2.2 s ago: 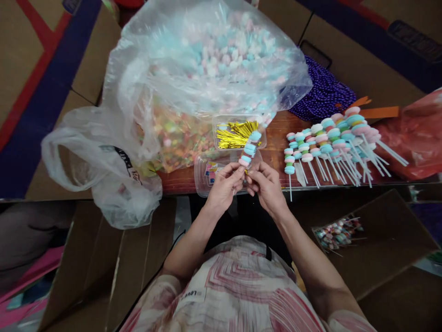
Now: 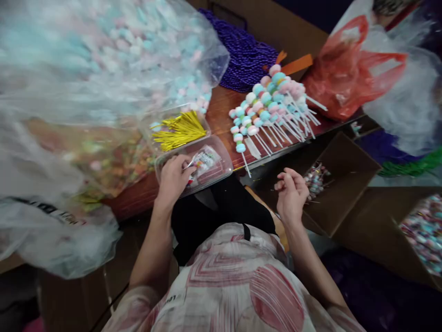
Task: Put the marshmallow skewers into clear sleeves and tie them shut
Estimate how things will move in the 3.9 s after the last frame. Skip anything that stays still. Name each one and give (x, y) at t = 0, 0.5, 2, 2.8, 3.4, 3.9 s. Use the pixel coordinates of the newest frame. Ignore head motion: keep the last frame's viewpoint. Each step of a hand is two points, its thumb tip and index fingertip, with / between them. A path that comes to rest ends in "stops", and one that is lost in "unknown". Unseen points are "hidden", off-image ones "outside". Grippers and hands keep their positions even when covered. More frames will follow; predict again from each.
marshmallow skewer with blue end: (239, 141) (239, 141) (237, 140) (231, 151) (221, 164) (211, 161)
clear printed sleeve: (202, 163) (182, 168) (197, 158) (185, 151) (183, 158) (183, 156)
left hand: (193, 169)/(193, 165) (179, 151)/(185, 156) (185, 148)/(187, 157) (164, 142)/(174, 153) (168, 146)/(175, 153) (176, 148)/(180, 155)
right hand: (286, 172)/(286, 170) (203, 174)/(205, 169) (238, 148)/(238, 168) (242, 164)/(240, 167) (234, 170)/(232, 175) (226, 173)/(221, 178)

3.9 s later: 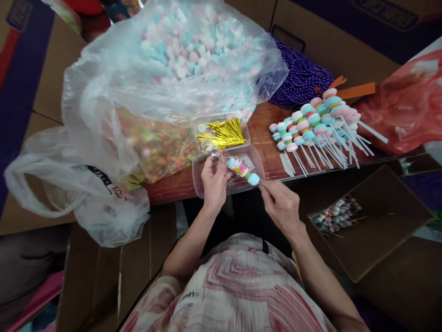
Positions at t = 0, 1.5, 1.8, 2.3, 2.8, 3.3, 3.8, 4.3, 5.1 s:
marshmallow skewer with blue end: (244, 171) (216, 152) (212, 149) (186, 156) (197, 147) (226, 146) (241, 149) (242, 156) (237, 150)
clear printed sleeve: (232, 163) (211, 148) (207, 146) (175, 151) (190, 141) (221, 141) (240, 145) (240, 152) (235, 146)
gold twist tie: hidden hidden hidden hidden (212, 125) (221, 166) (225, 167) (231, 176) (233, 170)
left hand: (225, 154)/(223, 160) (223, 153)/(228, 158) (224, 160)/(231, 163) (194, 168)/(204, 164) (197, 157)/(197, 165) (221, 160)/(215, 163) (232, 166)/(229, 173) (230, 167)/(229, 171) (236, 168)/(232, 173)
right hand: (262, 187)/(256, 190) (240, 189)/(242, 201) (230, 181)/(231, 191) (198, 176)/(210, 190) (217, 124)/(214, 128) (227, 168)/(232, 168) (234, 170)/(237, 173) (232, 171)/(234, 169) (237, 175)/(229, 174)

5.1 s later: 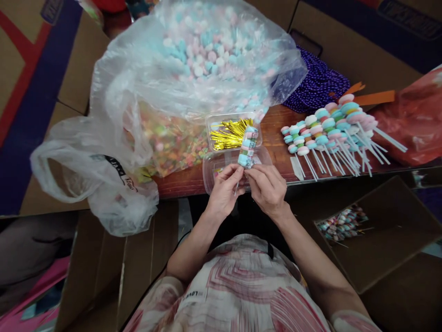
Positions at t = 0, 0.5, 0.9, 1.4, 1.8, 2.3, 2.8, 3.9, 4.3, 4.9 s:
marshmallow skewer with blue end: (247, 150) (255, 169) (278, 176) hidden hidden hidden hidden hidden hidden hidden
marshmallow skewer with pink end: (300, 143) (300, 143) (300, 143) (300, 143) (300, 143) (300, 143) (300, 143) (300, 143) (298, 145) (279, 175)
clear printed sleeve: (249, 146) (255, 168) (279, 171) hidden hidden hidden hidden hidden hidden hidden
clear printed sleeve: hidden hidden (250, 170) (250, 170) (252, 172) (250, 160) (284, 166) (282, 150) (273, 150) (266, 158)
gold twist tie: (245, 170) (263, 185) (276, 196) hidden hidden hidden hidden hidden hidden hidden
left hand: (248, 167)/(243, 173) (244, 165)/(250, 179) (282, 191)/(275, 199) (237, 167)/(238, 169) (240, 169)/(240, 164) (243, 160)/(245, 163) (260, 167)/(252, 165) (243, 149)/(237, 155) (236, 145)/(234, 154) (235, 148)/(231, 155)
right hand: (248, 174)/(241, 173) (263, 174)/(259, 178) (273, 200)/(270, 202) (334, 199)/(333, 199) (266, 186)/(264, 183) (257, 184)/(256, 181) (264, 176)/(266, 184) (303, 157)/(299, 166) (305, 163)/(301, 165) (299, 196)/(294, 195)

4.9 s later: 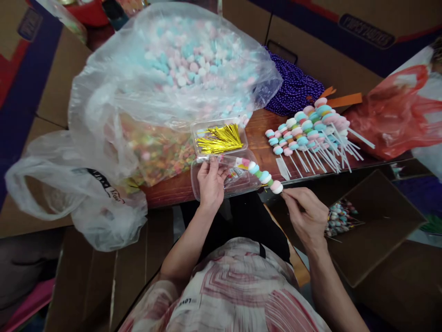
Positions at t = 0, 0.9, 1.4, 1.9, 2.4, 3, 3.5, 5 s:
marshmallow skewer with pink end: (263, 176) (251, 179) (246, 177) (241, 178) (238, 178) (237, 174) (232, 169) (228, 170)
clear printed sleeve: (232, 163) (231, 167) (229, 166) (220, 167) (216, 161) (214, 157) (216, 159) (211, 163)
left hand: (219, 153)/(217, 160) (223, 159)/(221, 162) (220, 158)/(220, 161) (229, 162)/(226, 161) (234, 163)/(231, 165) (238, 165)/(235, 165) (237, 167)/(239, 169) (236, 162)/(235, 167)
right hand: (284, 195)/(279, 195) (269, 193)/(268, 195) (264, 193)/(257, 195) (255, 195)/(253, 201) (252, 194)/(250, 200) (251, 188)/(249, 195) (248, 184)/(243, 189) (241, 186)/(235, 188)

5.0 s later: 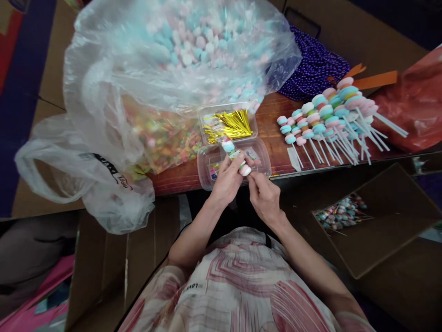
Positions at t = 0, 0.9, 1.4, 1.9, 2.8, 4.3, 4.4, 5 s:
marshmallow skewer with pink end: (237, 160) (240, 161) (234, 158) (230, 157) (209, 142) (204, 137) (205, 137) (214, 142)
clear printed sleeve: (227, 146) (230, 153) (228, 150) (225, 152) (206, 139) (203, 134) (204, 134) (214, 140)
gold twist tie: hidden hidden hidden hidden hidden (227, 125) (227, 126) (238, 130)
left hand: (246, 151)/(245, 156) (226, 141)/(235, 148) (236, 147)/(243, 155) (231, 145)/(233, 150) (226, 153)/(232, 152) (209, 145)/(207, 155) (209, 145)/(207, 156) (217, 146)/(214, 156)
right hand: (250, 177)/(243, 179) (257, 173)/(255, 181) (248, 172)/(243, 175) (246, 172)/(240, 176) (234, 173)/(230, 176) (235, 126)/(232, 128) (233, 128)/(232, 129) (235, 132)/(235, 136)

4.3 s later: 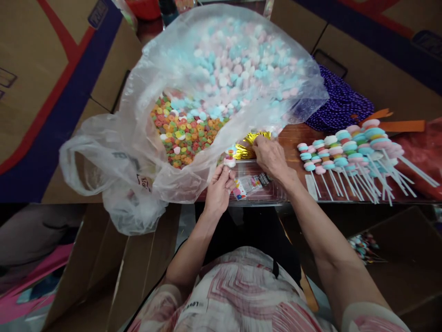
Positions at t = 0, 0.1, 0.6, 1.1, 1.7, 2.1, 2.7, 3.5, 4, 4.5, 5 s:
marshmallow skewer with pink end: (229, 155) (230, 155) (238, 160) (271, 166) (281, 171) (291, 176) (281, 170) (306, 193) (383, 235) hidden hidden
clear printed sleeve: (229, 152) (230, 152) (238, 158) (273, 162) (284, 167) (295, 173) (284, 165) (306, 190) (386, 234) hidden hidden
clear printed sleeve: (249, 185) (249, 185) (249, 185) (249, 185) (249, 185) (249, 185) (249, 185) (249, 185) (249, 185) (255, 177) (280, 193)
gold twist tie: (249, 144) (249, 145) (263, 154) (258, 178) (269, 188) (277, 193) (275, 195) (304, 211) hidden hidden hidden
left hand: (233, 163)/(229, 171) (233, 163)/(229, 173) (240, 165)/(235, 173) (266, 182)/(256, 185) (273, 181)/(262, 187) (281, 189)/(275, 190) (281, 187)/(270, 188) (309, 206)/(297, 221) (278, 197)/(284, 196) (259, 180)/(254, 185) (284, 181)/(273, 187)
right hand: (257, 146)/(253, 147) (255, 148)/(253, 149) (261, 155)/(260, 159) (265, 182)/(264, 189) (272, 188)/(273, 193) (278, 190)/(277, 189) (279, 193)/(269, 191) (315, 217)/(305, 216) (344, 245)/(339, 246) (306, 216)/(302, 213) (283, 198)/(281, 199)

